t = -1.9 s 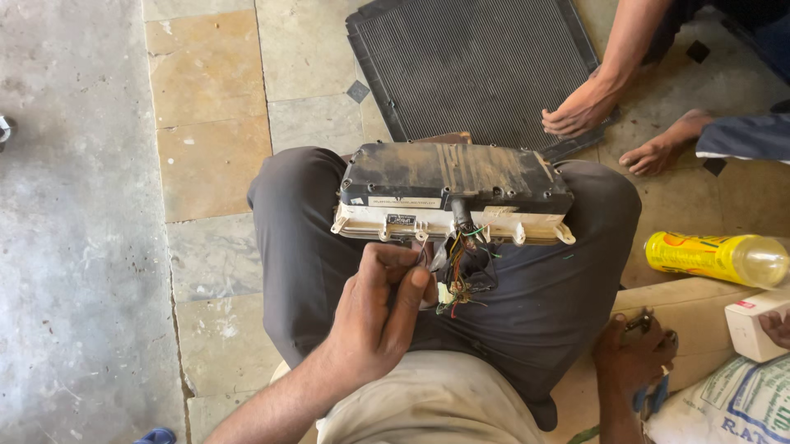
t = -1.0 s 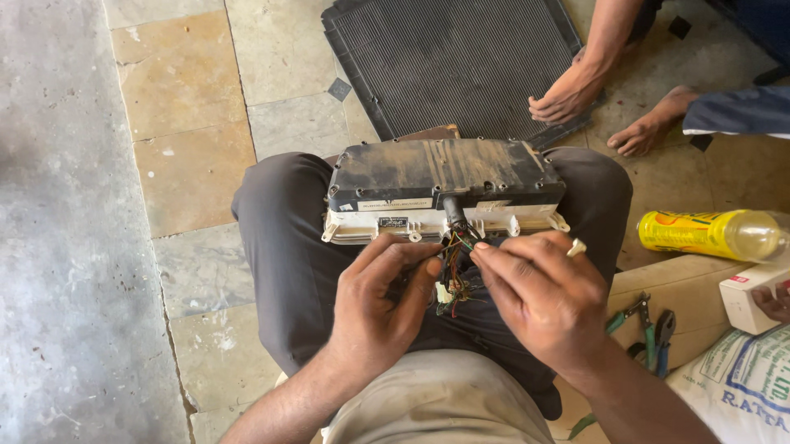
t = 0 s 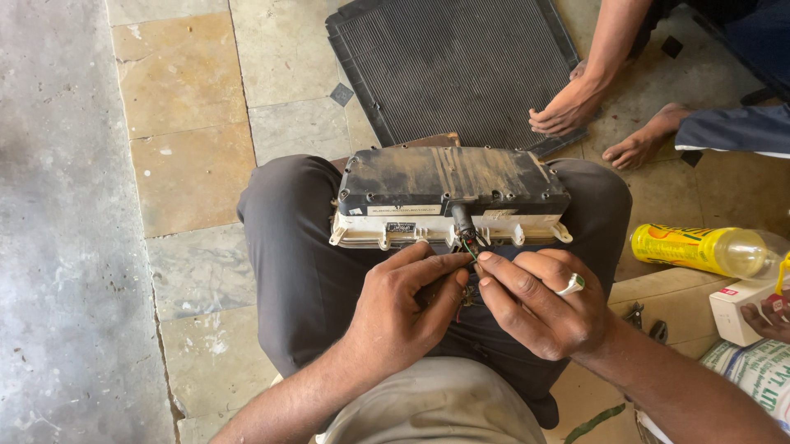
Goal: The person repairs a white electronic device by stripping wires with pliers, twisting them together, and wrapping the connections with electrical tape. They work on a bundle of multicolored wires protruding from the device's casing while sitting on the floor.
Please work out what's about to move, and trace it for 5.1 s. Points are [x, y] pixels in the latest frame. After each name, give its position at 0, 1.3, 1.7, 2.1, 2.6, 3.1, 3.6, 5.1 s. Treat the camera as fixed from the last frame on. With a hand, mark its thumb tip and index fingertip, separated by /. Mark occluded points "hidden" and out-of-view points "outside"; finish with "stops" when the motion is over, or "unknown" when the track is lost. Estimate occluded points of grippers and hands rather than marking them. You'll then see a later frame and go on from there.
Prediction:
blue-handled pliers: [658, 333] [658, 333] [658, 333] [658, 333] [658, 333] [658, 333] [658, 333] [541, 285]
left hand: [460, 279]/[464, 255] [462, 279]/[474, 248] [463, 278]/[472, 248] [463, 277]/[472, 247] [464, 278]/[472, 250] [463, 275]/[466, 250] [438, 257]/[441, 260] [465, 262]/[473, 272]
right hand: [483, 279]/[484, 274] [511, 254]/[504, 234] [493, 265]/[491, 255] [509, 265]/[496, 250] [510, 262]/[496, 245] [560, 244]/[545, 233] [643, 368]/[665, 361] [583, 308]/[578, 287]

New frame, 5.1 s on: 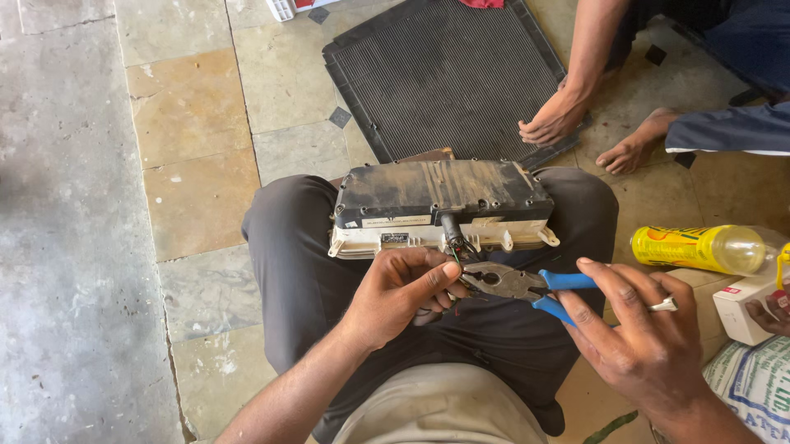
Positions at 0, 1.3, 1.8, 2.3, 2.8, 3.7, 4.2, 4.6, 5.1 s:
blue-handled pliers: [525, 286] [677, 316] [540, 316] [514, 294] [518, 292] [662, 310] [690, 350] [675, 343] [648, 368]
roll of black electrical tape: [643, 356] [643, 356] [643, 356] [643, 356] [643, 356] [643, 356] [643, 356] [643, 356] [552, 350]
left hand: [452, 267]/[462, 278] [456, 280]/[454, 268] [453, 272]/[459, 276] [452, 272]/[457, 274] [452, 272]/[454, 278] [449, 266]/[435, 266] [435, 274]/[435, 270] [423, 276]/[425, 267] [424, 297]/[413, 261]
right hand: [572, 310]/[565, 290] [653, 338]/[667, 332] [577, 323]/[563, 299] [561, 306]/[545, 281] [564, 320]/[551, 291] [636, 325]/[641, 333] [654, 356]/[659, 373] [644, 356]/[668, 368] [636, 358]/[645, 367]

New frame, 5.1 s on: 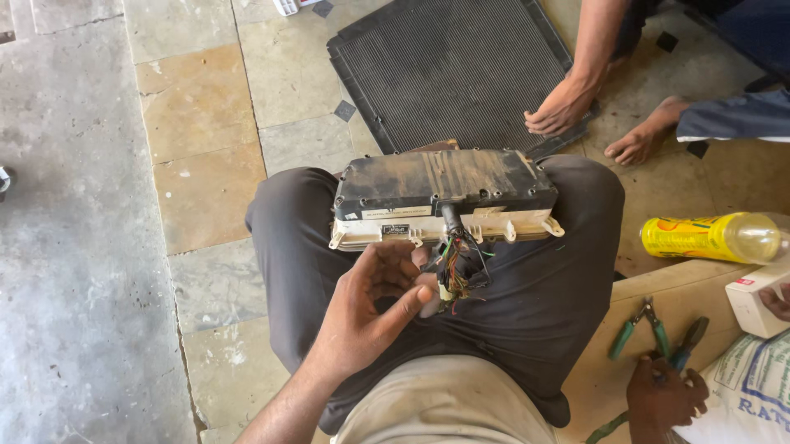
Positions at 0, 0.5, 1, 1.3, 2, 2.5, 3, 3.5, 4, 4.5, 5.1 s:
roll of black electrical tape: [555, 345] [439, 335] [420, 324] [420, 320] [426, 320] [432, 335] [490, 319] [460, 298] [455, 293] [427, 269] [427, 270]
bundle of multicolored wires: [456, 264] [456, 264] [456, 264] [456, 264] [456, 264] [456, 264] [446, 266] [448, 256] [447, 252] [459, 245] [460, 250]
left hand: [424, 290]/[413, 254] [431, 384]/[399, 309] [410, 366]/[376, 311] [397, 341]/[391, 319] [377, 345]/[372, 333] [381, 347]/[374, 334] [411, 297]/[392, 270] [424, 279]/[423, 256] [415, 268]/[423, 242] [409, 234]/[416, 222] [410, 264]/[417, 230]
right hand: [647, 355]/[656, 364] [445, 367]/[447, 333] [416, 358]/[403, 327] [413, 357]/[404, 341] [411, 356]/[400, 335] [405, 371]/[434, 359] [473, 324]/[469, 288] [463, 308]/[456, 300] [464, 303]/[446, 292] [438, 277]/[415, 256] [426, 289]/[416, 258]

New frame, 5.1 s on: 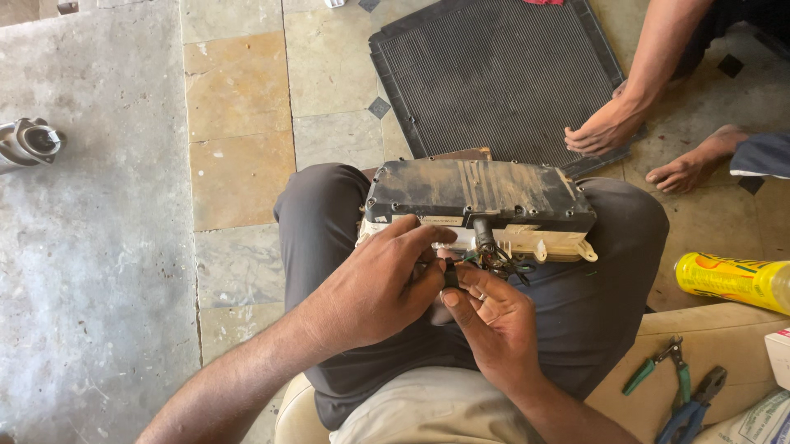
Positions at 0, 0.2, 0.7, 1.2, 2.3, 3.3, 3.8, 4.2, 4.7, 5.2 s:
roll of black electrical tape: [451, 276] [453, 274] [456, 277] [474, 277] [456, 285] [446, 244] [460, 282] [472, 286] [465, 247] [458, 266]
bundle of multicolored wires: [490, 260] [488, 258] [486, 253] [493, 253] [487, 260] [482, 256] [481, 258] [481, 258] [463, 285] [485, 256]
left hand: [439, 270]/[449, 236] [440, 273]/[447, 234] [441, 271]/[444, 257] [436, 289]/[451, 269] [454, 286]/[447, 273] [449, 271]/[433, 276] [447, 278]/[439, 266] [437, 276]/[445, 261] [440, 289]/[450, 271] [450, 271]/[442, 259]
right hand: [451, 297]/[444, 264] [457, 293]/[445, 266] [461, 299]/[459, 272] [515, 305]/[480, 267] [449, 303]/[458, 281] [471, 305]/[469, 266] [456, 303]/[468, 290] [483, 297]/[488, 288] [450, 240]/[472, 222] [456, 295]/[480, 261]

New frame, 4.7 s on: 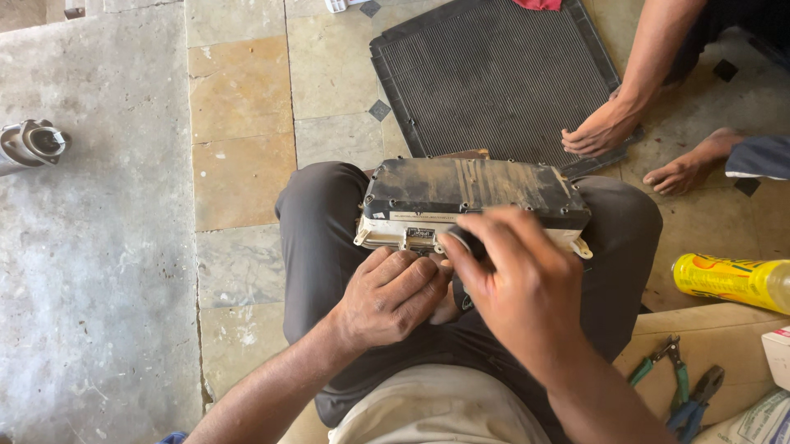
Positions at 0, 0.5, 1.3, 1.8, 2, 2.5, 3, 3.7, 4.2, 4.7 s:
roll of black electrical tape: [464, 244] [457, 264] [481, 265] [447, 248] [452, 260] [472, 280] [482, 290] [482, 293] [486, 294] [499, 285]
bundle of multicolored wires: [462, 284] [484, 255] [467, 286] [467, 279] [481, 259] [494, 265] [492, 265] [492, 261] [491, 258] [488, 252]
left hand: [440, 287]/[450, 269] [449, 269]/[442, 257] [437, 301]/[454, 275] [443, 274]/[441, 263] [442, 267]/[435, 259] [453, 270]/[451, 257] [466, 268]/[465, 269] [471, 275]/[472, 275] [471, 270]/[469, 261] [462, 287]/[466, 262]
right hand: [449, 237]/[471, 220] [455, 293]/[479, 259] [466, 260]/[491, 243] [470, 277]/[481, 256] [448, 306]/[472, 277] [470, 303]/[489, 283] [483, 307]/[500, 284] [474, 303]/[499, 307] [467, 294]/[486, 267] [478, 280]/[488, 270]

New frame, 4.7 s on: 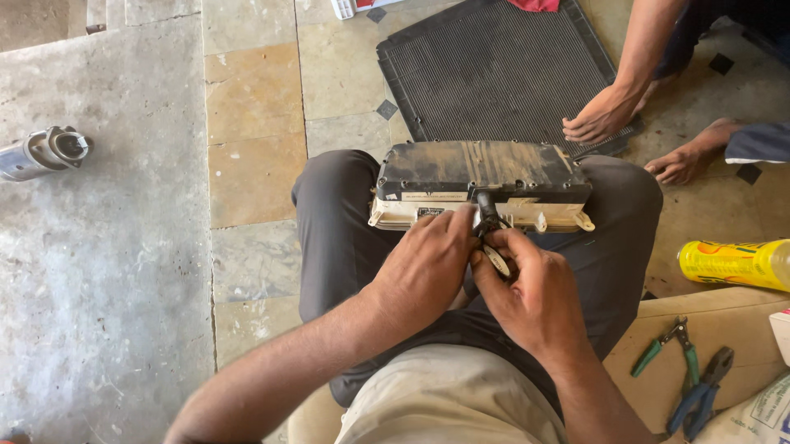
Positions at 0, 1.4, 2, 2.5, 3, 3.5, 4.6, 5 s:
roll of black electrical tape: [497, 261] [609, 260] [606, 251] [554, 270] [686, 282] hidden [612, 335] [612, 335]
bundle of multicolored wires: [486, 231] [479, 246] [479, 247] [478, 247] [478, 245] [485, 244] [481, 264] [476, 268]
left hand: [461, 266]/[465, 241] [452, 249]/[457, 225] [448, 244]/[452, 224] [457, 237]/[449, 232] [452, 242]/[454, 248] [468, 265]/[461, 256] [477, 300]/[472, 280] [477, 320]/[479, 295]
right hand: [476, 257]/[486, 249] [617, 262]/[604, 255] [614, 248]/[598, 241] [544, 288]/[552, 253] [662, 282]/[692, 282] [621, 329]/[641, 316] [501, 301]/[506, 290] [496, 315]/[497, 302]

